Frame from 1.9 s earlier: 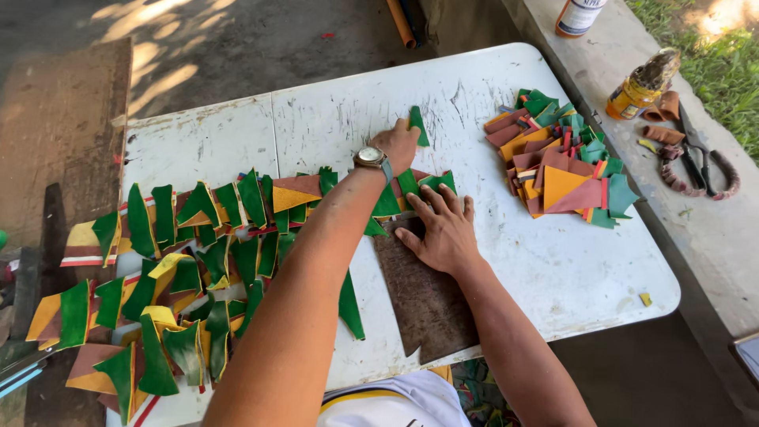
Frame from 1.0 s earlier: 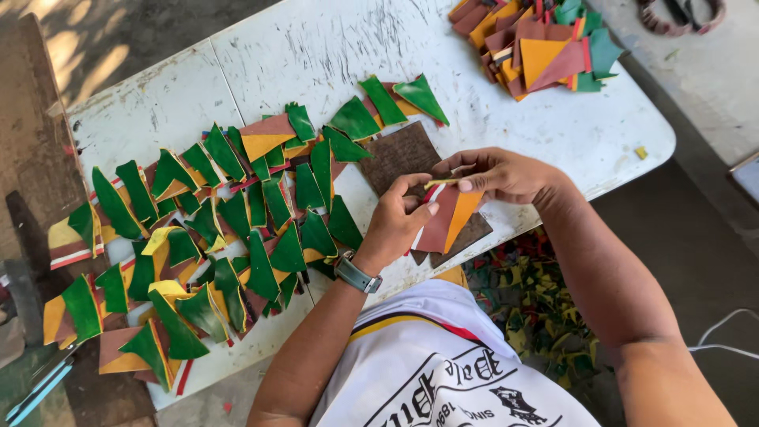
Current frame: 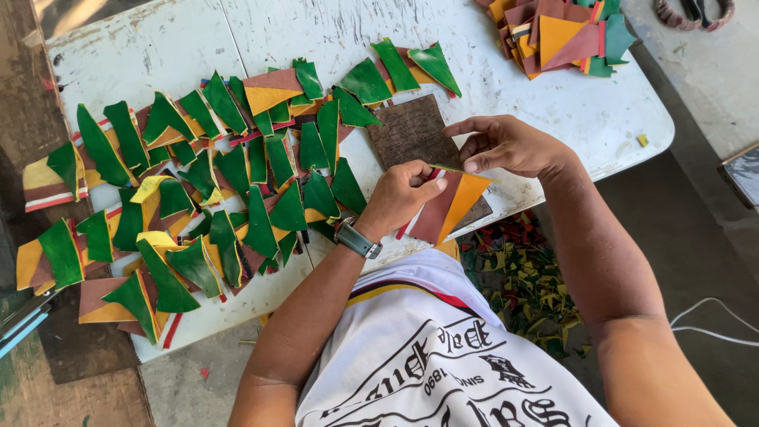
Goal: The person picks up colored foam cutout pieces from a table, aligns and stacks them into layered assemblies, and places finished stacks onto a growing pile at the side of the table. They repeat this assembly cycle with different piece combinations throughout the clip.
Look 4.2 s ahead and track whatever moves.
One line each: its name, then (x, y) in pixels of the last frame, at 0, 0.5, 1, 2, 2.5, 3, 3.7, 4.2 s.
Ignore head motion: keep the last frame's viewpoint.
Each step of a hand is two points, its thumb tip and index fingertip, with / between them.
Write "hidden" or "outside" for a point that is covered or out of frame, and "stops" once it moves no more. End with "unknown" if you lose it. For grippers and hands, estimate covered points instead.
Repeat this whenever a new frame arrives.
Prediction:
brown and yellow foam panel with red and white stripes: (448, 204) (443, 203) (436, 205) (434, 197) (435, 197) (435, 198) (420, 209) (422, 220)
notched green foam piece: (457, 170) (453, 156) (470, 125) (441, 150) (440, 151) (440, 150) (472, 184) (477, 196)
right hand: (465, 170)/(443, 136) (457, 168)/(454, 161) (475, 123)/(465, 112) (447, 146)/(441, 138) (446, 145)/(441, 139) (447, 146)/(442, 140) (469, 181)/(465, 181) (471, 191)/(470, 188)

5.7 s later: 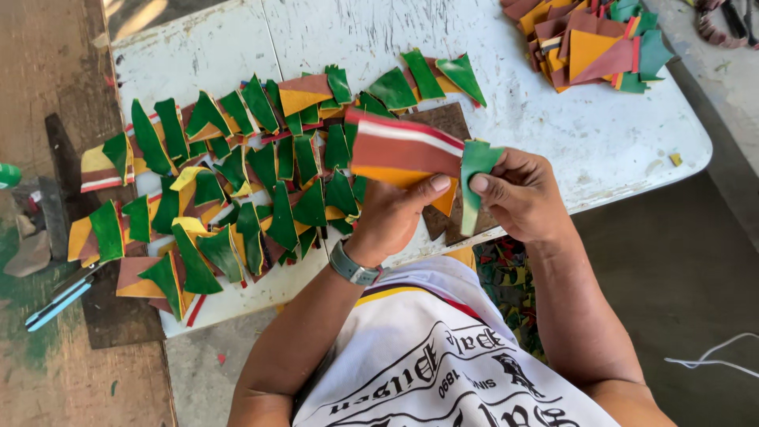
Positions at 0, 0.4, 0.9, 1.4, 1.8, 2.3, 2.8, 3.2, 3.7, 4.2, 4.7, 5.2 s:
brown and yellow foam panel with red and white stripes: (403, 155) (407, 142) (401, 143) (398, 143) (389, 138) (384, 139) (377, 137) (377, 131) (363, 127) (361, 120) (369, 136) (370, 145)
notched green foam piece: (477, 176) (479, 169) (471, 168) (464, 162) (459, 152) (453, 151) (447, 144) (447, 149) (424, 158) (421, 172) (435, 158) (438, 164)
left hand: (440, 182)/(438, 159) (445, 174)/(439, 144) (441, 170)/(434, 144) (441, 164)/(432, 145) (431, 186)/(427, 154) (428, 182)/(421, 155) (426, 168)/(419, 153) (422, 152)/(414, 138) (414, 138)/(406, 130) (407, 143)/(403, 134) (406, 150)/(402, 134) (416, 162)/(407, 151)
right hand: (479, 179)/(474, 164) (481, 171)/(476, 159) (471, 172)/(470, 161) (464, 170)/(465, 161) (459, 186)/(460, 181) (450, 188)/(455, 181) (443, 174)/(442, 168) (444, 168)/(439, 153) (420, 156)/(421, 152) (438, 144)/(436, 142) (432, 161)/(428, 146) (428, 170)/(435, 175)

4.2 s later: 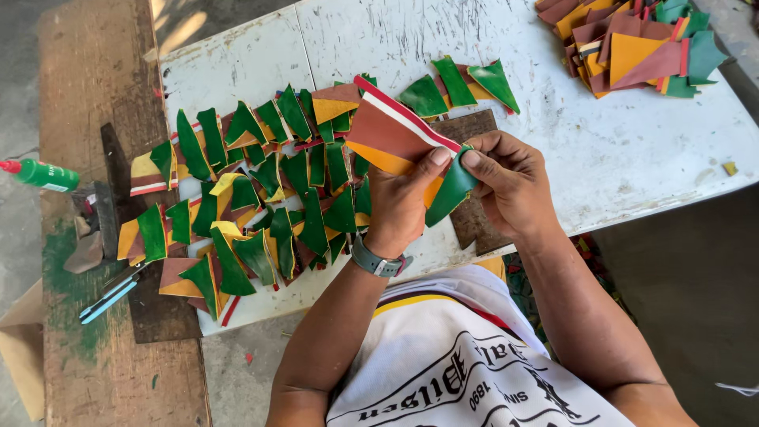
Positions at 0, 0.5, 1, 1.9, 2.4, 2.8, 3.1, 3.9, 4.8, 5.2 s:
brown and yellow foam panel with red and white stripes: (395, 133) (402, 148) (403, 157) (453, 194) (469, 194) (465, 199) (470, 197) (458, 195) (459, 199) (465, 201)
notched green foam piece: (454, 184) (469, 170) (472, 176) (499, 193) (493, 194) (489, 201) (493, 205) (485, 181) (481, 179) (484, 185)
left hand: (442, 156)/(438, 146) (440, 163)/(436, 146) (451, 175)/(441, 164) (468, 239)/(457, 237) (475, 212)/(473, 175) (474, 214)/(470, 178) (476, 214)/(475, 180) (474, 209)/(465, 172) (474, 217)/(465, 177) (473, 218)/(464, 174)
right hand: (473, 156)/(470, 154) (465, 173)/(461, 158) (461, 182)/(468, 187) (529, 187)/(537, 151) (491, 189)/(488, 188) (486, 188)/(483, 185) (488, 181)/(486, 180) (470, 217)/(473, 186) (478, 210)/(470, 182) (485, 195)/(486, 189)

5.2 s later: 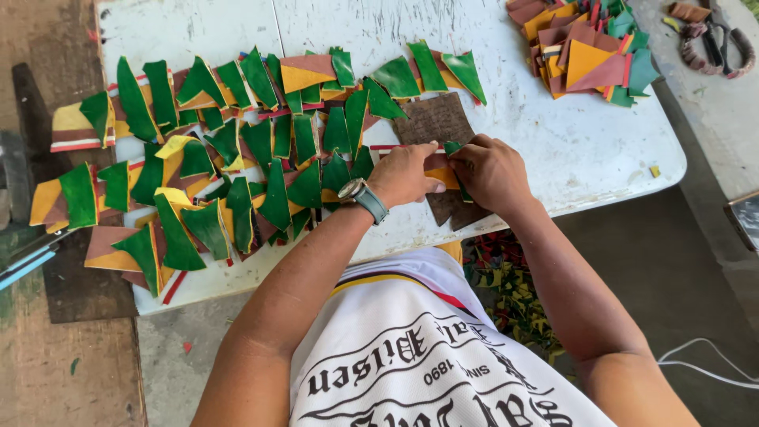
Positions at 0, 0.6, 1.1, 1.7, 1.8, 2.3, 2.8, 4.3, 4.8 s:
brown and yellow foam panel with red and white stripes: (436, 168) (435, 167) (431, 162) (435, 161) (435, 161) (435, 159) (436, 163) (472, 161) (466, 181)
notched green foam piece: (454, 157) (460, 181) (454, 150) (461, 162) (461, 162) (460, 152) (462, 163) (518, 136) (509, 143)
left hand: (442, 187)/(436, 144) (440, 188)/(434, 147) (439, 180)/(438, 140) (441, 182)/(430, 134) (442, 184)/(434, 136) (442, 184)/(433, 139) (441, 187)/(431, 140) (492, 135)/(472, 136) (476, 148)/(485, 145)
right hand: (455, 164)/(457, 159) (448, 140)/(449, 137) (438, 186)/(445, 152) (468, 223)/(482, 202) (487, 228)/(493, 198) (457, 211)/(472, 150) (466, 233)/(478, 171) (542, 166)/(559, 135) (516, 158)/(510, 146)

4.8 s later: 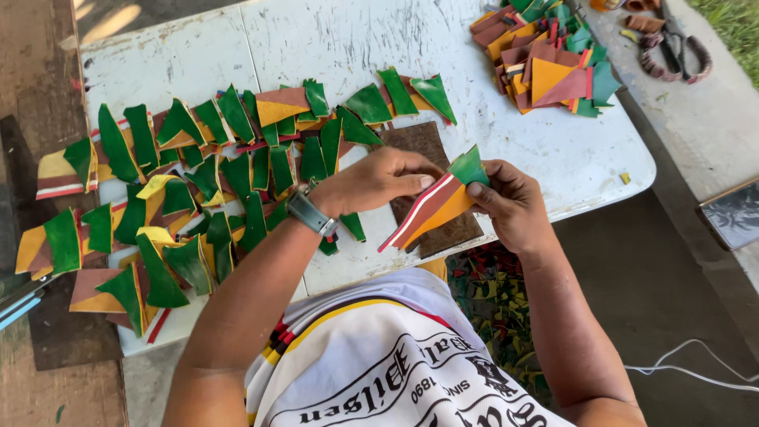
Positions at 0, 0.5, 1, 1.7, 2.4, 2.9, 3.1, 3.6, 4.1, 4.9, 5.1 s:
brown and yellow foam panel with red and white stripes: (432, 209) (527, 106) (548, 95) stops
notched green foam piece: (470, 170) (595, 70) (594, 87) stops
green triangular foam piece: (433, 95) (433, 95) (433, 95) (433, 95) (431, 90) (430, 90) (431, 90) (430, 91) (432, 92) (436, 93) (453, 77)
brown and yellow foam panel with red and black edge: (414, 97) (414, 97) (414, 97) (414, 97) (411, 89) (411, 85) (411, 87) (413, 88) (413, 89) (419, 92) (426, 68)
left hand: (431, 181)/(442, 176) (425, 180)/(417, 148) (410, 233)/(406, 217) (381, 175)/(378, 151) (410, 120)/(402, 90) (407, 119)/(401, 67) (404, 113)/(399, 57) (424, 107)/(407, 52) (430, 106)/(412, 59) (423, 108)/(416, 59) (413, 107)/(411, 63)
right hand: (476, 185)/(470, 173) (594, 82)/(594, 81) (575, 96)/(602, 65) (418, 78)/(442, 52) (419, 70)/(431, 26) (411, 62)/(408, 37) (413, 70)/(410, 44) (419, 73)/(416, 67) (416, 74)/(413, 62) (412, 71)/(411, 61) (436, 40)/(435, 29)

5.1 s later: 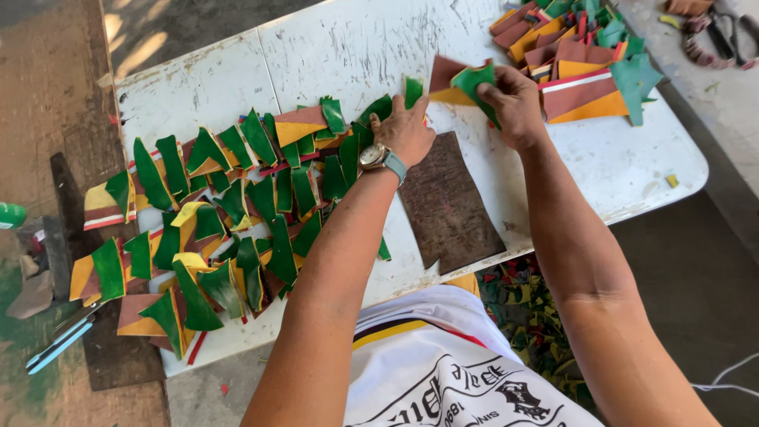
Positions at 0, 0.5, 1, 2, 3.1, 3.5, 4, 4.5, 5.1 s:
green triangular foam piece: (477, 88) (486, 114) (472, 176) (469, 198) (470, 179) (460, 194) (525, 167) (461, 187) (458, 194)
brown and yellow foam panel with red and black edge: (448, 82) (449, 141) (463, 210) (457, 245) (447, 244) (445, 240) (445, 238) (446, 244) (445, 248)
left hand: (437, 125)/(432, 80) (429, 99)/(431, 113) (458, 214)/(445, 205) (466, 221)/(471, 213) (451, 210)/(462, 205) (447, 206)/(458, 203) (445, 203)/(453, 204) (445, 209)/(457, 210) (449, 212)/(461, 212)
right hand: (459, 60)/(457, 48) (489, 111)/(488, 101) (494, 191)/(468, 183) (474, 204)/(469, 194) (483, 176)/(485, 150) (464, 210)/(466, 205) (547, 127)/(532, 146) (469, 188)/(462, 173) (476, 194)/(468, 181)

